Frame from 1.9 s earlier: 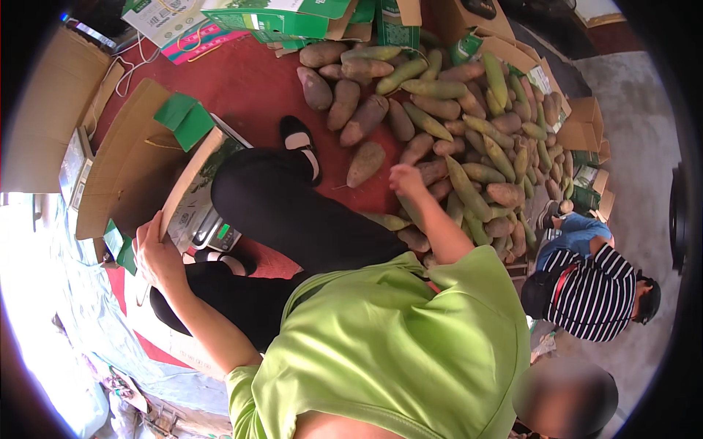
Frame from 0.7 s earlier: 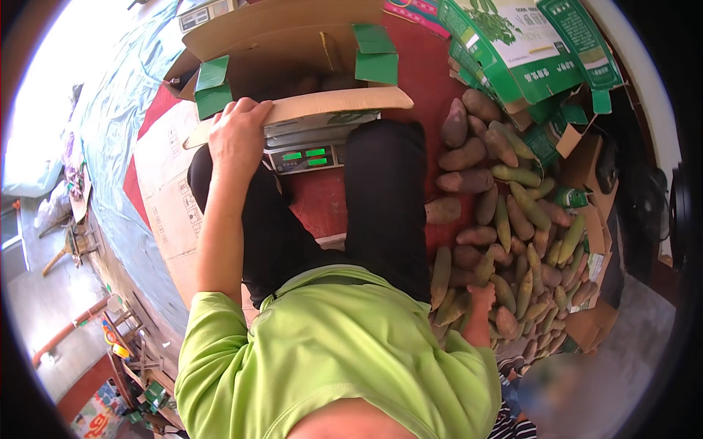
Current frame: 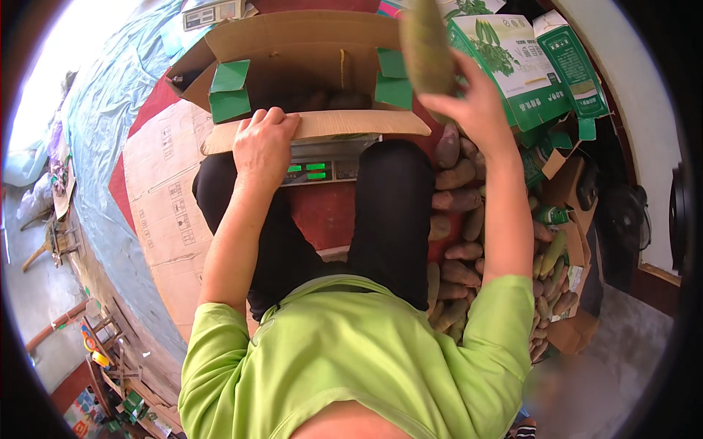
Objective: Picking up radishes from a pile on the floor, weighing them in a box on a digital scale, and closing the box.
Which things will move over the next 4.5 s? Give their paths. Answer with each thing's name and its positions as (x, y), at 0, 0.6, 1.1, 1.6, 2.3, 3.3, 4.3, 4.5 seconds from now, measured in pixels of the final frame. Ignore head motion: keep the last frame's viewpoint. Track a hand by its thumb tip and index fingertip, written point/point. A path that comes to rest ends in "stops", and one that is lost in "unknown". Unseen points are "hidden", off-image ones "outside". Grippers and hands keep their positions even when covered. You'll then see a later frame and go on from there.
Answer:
slender green radish: (433, 285) (433, 285) (433, 285) (463, 307) (437, 270) (318, 89) stops
left hand: (283, 131)/(294, 116) (282, 127)/(294, 116) (268, 126)/(287, 109) (285, 124)/(305, 108) (281, 127)/(295, 115) (280, 124)/(294, 113) (261, 122)/(283, 105) (266, 127)/(290, 109)
right hand: (425, 99)/(437, 53) (344, 86)/(342, 65) (469, 218)/(472, 211) (425, 313)/(433, 312) (441, 283)/(437, 282) (423, 87)/(417, 83) (448, 300)/(456, 302) (443, 314)/(451, 322)

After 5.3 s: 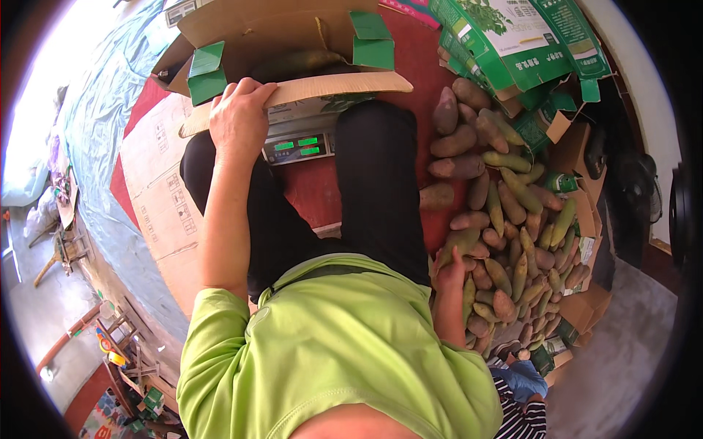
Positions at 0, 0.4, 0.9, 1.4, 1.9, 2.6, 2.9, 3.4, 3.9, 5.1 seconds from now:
thick green radish: (458, 246) (447, 72) (368, 69) (318, 73) stops
reddish-brown radish: (477, 250) (477, 250) (477, 250) (477, 250) (477, 250) (476, 266) (470, 265) (465, 260) (462, 258) (471, 184)
left hand: (259, 102)/(274, 85) (259, 104)/(275, 85) (264, 97)/(276, 85) (260, 100)/(275, 85) (242, 100)/(259, 81) (245, 96)/(260, 79) (245, 96)/(259, 80) (241, 100)/(255, 83) (241, 103)/(258, 83) (252, 103)/(257, 89)
right hand: (454, 248)/(449, 246) (456, 105)/(451, 89) (328, 40)/(333, 29) (447, 122)/(447, 114) (395, 246)/(396, 248) (449, 259)/(453, 258) (458, 264)/(467, 262) (454, 262)/(472, 262) (453, 255)/(467, 260) (485, 202)/(502, 193)

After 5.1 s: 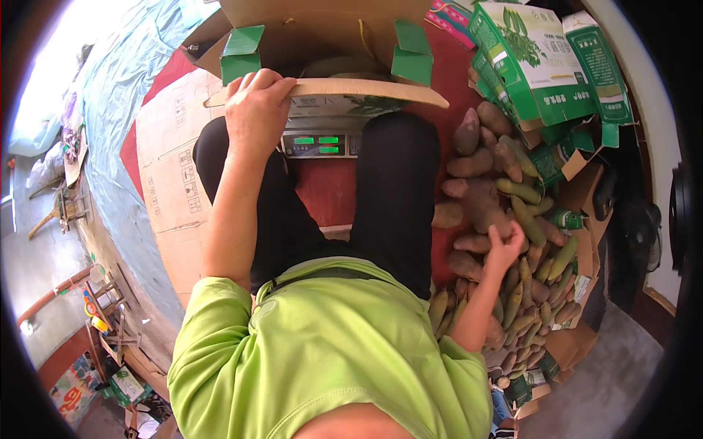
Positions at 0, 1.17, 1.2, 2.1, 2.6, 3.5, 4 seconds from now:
reddish-brown radish: (484, 209) (302, 52) stops
left hand: (286, 93)/(293, 79) (291, 91)/(299, 81) (291, 92)/(297, 81) (178, 36)/(184, 34) (216, 45)/(220, 54) (228, 45)/(231, 53) (216, 48)/(233, 61)
right hand: (493, 227)/(511, 221) (466, 154)/(467, 149) (464, 160)/(466, 155) (472, 45)/(469, 40) (447, 59)/(441, 53) (429, 62)/(423, 56) (419, 58)/(414, 51)

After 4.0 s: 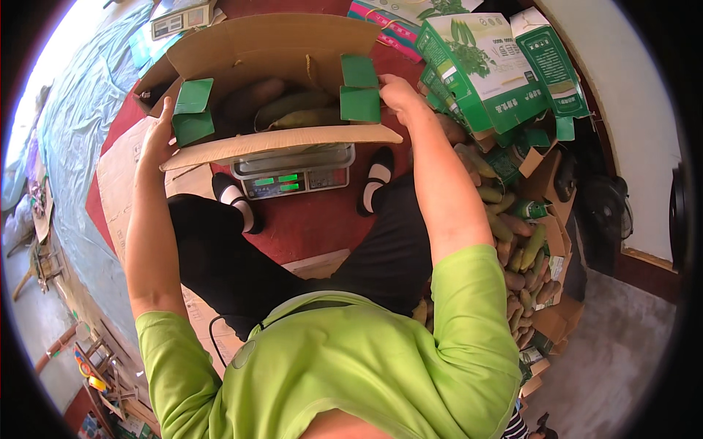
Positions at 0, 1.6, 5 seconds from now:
green and brown cardboard box: (277, 104) (170, 321) hidden
green and brown cardboard box: (497, 68) (497, 68) (543, 77)
left hand: (169, 97)/(187, 107) (143, 361)/(155, 355) unknown
right hand: (370, 87)/(365, 79) (206, 298)/(205, 296) (559, 117)/(551, 115)

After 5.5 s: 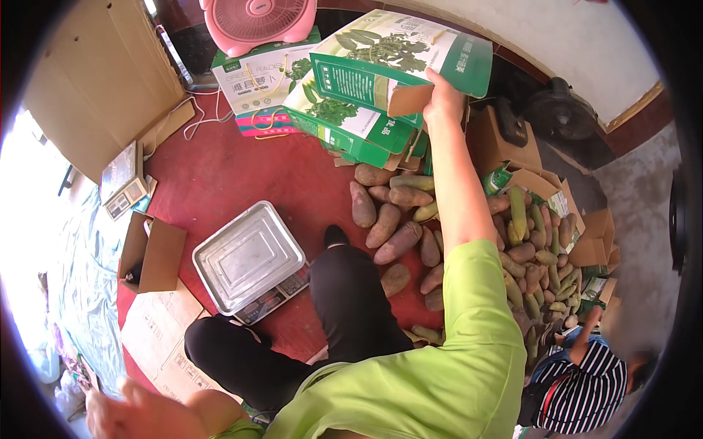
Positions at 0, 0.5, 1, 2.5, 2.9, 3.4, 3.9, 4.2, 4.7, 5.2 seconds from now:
green and brown cardboard box: (398, 64) (314, 94) (198, 225) (212, 239) (211, 247) stops
pale green radish: hidden hidden hidden hidden (395, 333) (395, 333) (392, 333) (394, 313) (398, 268) (237, 211)
left hand: outside (138, 311)/(137, 301) (141, 294)/(140, 290) (187, 289)/(183, 283) (188, 301)/(188, 288) (187, 306)/(189, 287) (193, 313)/(194, 289) (199, 312)/(200, 290) (202, 307)/(202, 288) (203, 307)/(203, 287)
right hand: (424, 65)/(439, 59) (349, 96)/(347, 76) (227, 254)/(225, 244) (388, 221)/(384, 212) (399, 326)/(396, 321) (428, 340)/(426, 335) (397, 340)/(401, 328) (397, 341)/(405, 329) (414, 286)/(418, 266) (274, 215)/(258, 185)

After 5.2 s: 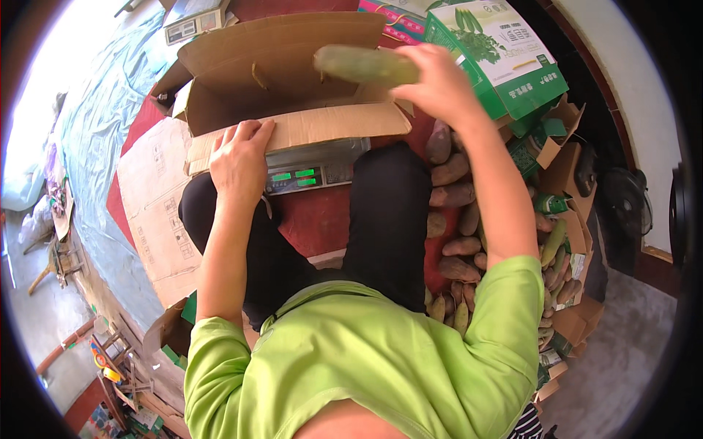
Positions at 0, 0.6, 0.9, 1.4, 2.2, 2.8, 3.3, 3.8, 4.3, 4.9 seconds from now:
tapered green radish: (428, 300) (428, 300) (428, 300) (426, 289) (444, 257) (464, 218) (379, 57) hidden hidden hidden
left hand: (254, 144)/(270, 122) (253, 145)/(269, 125) (239, 146)/(264, 119) (238, 141)/(263, 115) (260, 139)/(272, 121) (267, 141)/(273, 127) (266, 145)/(273, 128) (273, 145)/(273, 132) (278, 138)/(275, 128) (273, 136)/(278, 121)
right hand: (400, 91)/(401, 56) (366, 81)/(359, 64) (463, 201)/(465, 193) (417, 288)/(419, 278) (422, 292)/(423, 284) (475, 224)/(485, 208) (458, 71)/(471, 48) (433, 88)/(436, 79) (449, 245)/(452, 238) (429, 266)/(432, 256)

